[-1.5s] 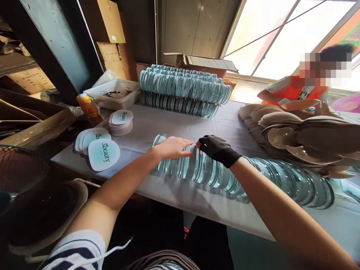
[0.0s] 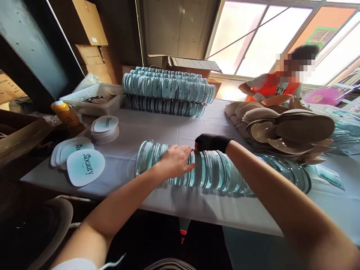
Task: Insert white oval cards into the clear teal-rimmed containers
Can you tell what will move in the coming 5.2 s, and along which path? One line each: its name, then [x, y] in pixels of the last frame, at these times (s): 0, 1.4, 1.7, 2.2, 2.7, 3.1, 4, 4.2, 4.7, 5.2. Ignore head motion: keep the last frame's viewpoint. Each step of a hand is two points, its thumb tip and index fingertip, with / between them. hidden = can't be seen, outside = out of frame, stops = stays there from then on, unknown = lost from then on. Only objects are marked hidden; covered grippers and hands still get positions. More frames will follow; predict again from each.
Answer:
left hand: [195, 163]/[194, 149] [205, 169]/[205, 149] [209, 175]/[209, 153] [208, 173]/[207, 152] [223, 178]/[221, 154] [222, 178]/[221, 155] [240, 186]/[240, 160] [239, 186]/[239, 160] [237, 185]/[238, 161] [231, 182]/[233, 158]
right hand: [198, 148]/[197, 150] [214, 158]/[213, 158] [209, 150]/[207, 150] [209, 192]/[209, 195] [229, 154]/[227, 155] [229, 163]/[228, 163] [242, 157]/[240, 155] [241, 158]/[239, 157] [245, 162]/[242, 161] [258, 196]/[252, 188]

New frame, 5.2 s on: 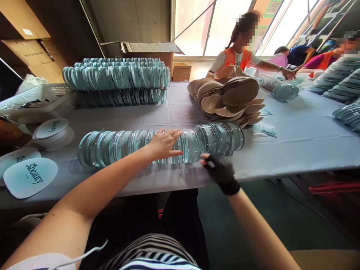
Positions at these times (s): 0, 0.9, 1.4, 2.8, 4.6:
left hand: [181, 152]/[182, 131] [173, 143]/[172, 129] [172, 143]/[171, 131] [190, 145]/[187, 128] [201, 148]/[198, 135]
right hand: [204, 157]/[203, 153] [177, 128]/[180, 129] [173, 132]/[172, 130] [188, 130]/[190, 129] [207, 160]/[204, 152]

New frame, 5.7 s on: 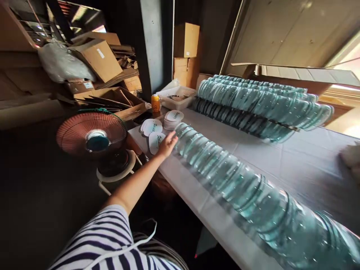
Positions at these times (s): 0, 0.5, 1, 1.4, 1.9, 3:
stack of white oval cards: [157, 142] [159, 143] [156, 128] [157, 126] [158, 128] [159, 130]
left hand: [177, 136]/[175, 130] [155, 147]/[146, 134] [150, 126]/[149, 120] [152, 128]/[152, 121] [153, 132]/[150, 122] [150, 130]/[153, 125]

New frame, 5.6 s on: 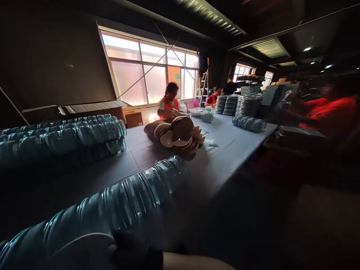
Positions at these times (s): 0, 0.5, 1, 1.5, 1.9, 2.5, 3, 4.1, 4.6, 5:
stack of white oval cards: [82, 254] outside outside [108, 265] [102, 238] [128, 170] [168, 143] [170, 146] [164, 144] [155, 148]
white oval card: hidden hidden hidden hidden hidden hidden [190, 172] [179, 173] hidden hidden
white oval card: hidden hidden hidden hidden hidden hidden hidden hidden [173, 140] [188, 184]
right hand: [101, 255]/[101, 258] [109, 265]/[117, 263] [119, 260]/[109, 265] [130, 255]/[127, 250] [131, 227]/[132, 204] unknown

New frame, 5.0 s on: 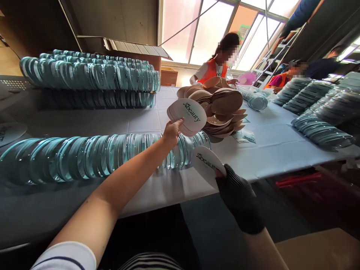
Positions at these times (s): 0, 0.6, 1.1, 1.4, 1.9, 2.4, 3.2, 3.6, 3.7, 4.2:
stack of white oval cards: [187, 116] [189, 120] [194, 121] [196, 127] [192, 125] [189, 126] [178, 120] stops
white oval card: [209, 166] [193, 154] hidden hidden hidden hidden hidden hidden hidden hidden
white oval card: hidden hidden hidden hidden hidden [199, 125] [182, 159] [177, 157] [178, 158] hidden
left hand: [184, 118]/[182, 116] [187, 120]/[185, 118] [191, 122]/[189, 122] [197, 129]/[195, 126] [194, 129]/[191, 126] [188, 131]/[187, 130] [177, 121]/[176, 119] [176, 121]/[175, 118] [176, 121]/[175, 119] [179, 122]/[178, 121]
right hand: [218, 171]/[218, 168] [195, 153]/[196, 155] [192, 154]/[190, 156] [193, 148]/[192, 158] [196, 153]/[198, 158] [208, 136]/[209, 129] [190, 155]/[192, 155] [181, 155]/[182, 158] [182, 159]/[180, 161] [184, 155]/[180, 155]

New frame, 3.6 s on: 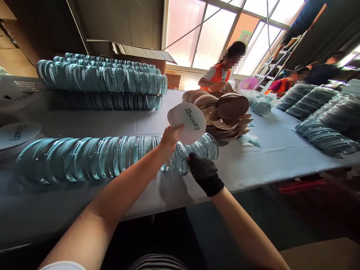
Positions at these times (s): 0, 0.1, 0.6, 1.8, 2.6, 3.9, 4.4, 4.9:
row of clear teal-rimmed containers: [118, 157] [118, 157] [118, 157] [118, 157] [118, 157] hidden [166, 159] [166, 159]
stack of white oval cards: [187, 123] [187, 121] [188, 123] [162, 119] [162, 119] [26, 157] [141, 151] [151, 139]
left hand: [186, 123]/[184, 121] [186, 123]/[184, 121] [189, 125]/[188, 123] [160, 120]/[159, 116] [158, 121]/[157, 116] [39, 163]/[34, 154] [132, 163]/[126, 150] [151, 148]/[150, 140]
right hand: [190, 157]/[189, 160] [190, 161]/[188, 163] [194, 157]/[189, 157] [175, 155]/[178, 156] [170, 159]/[170, 162] unknown

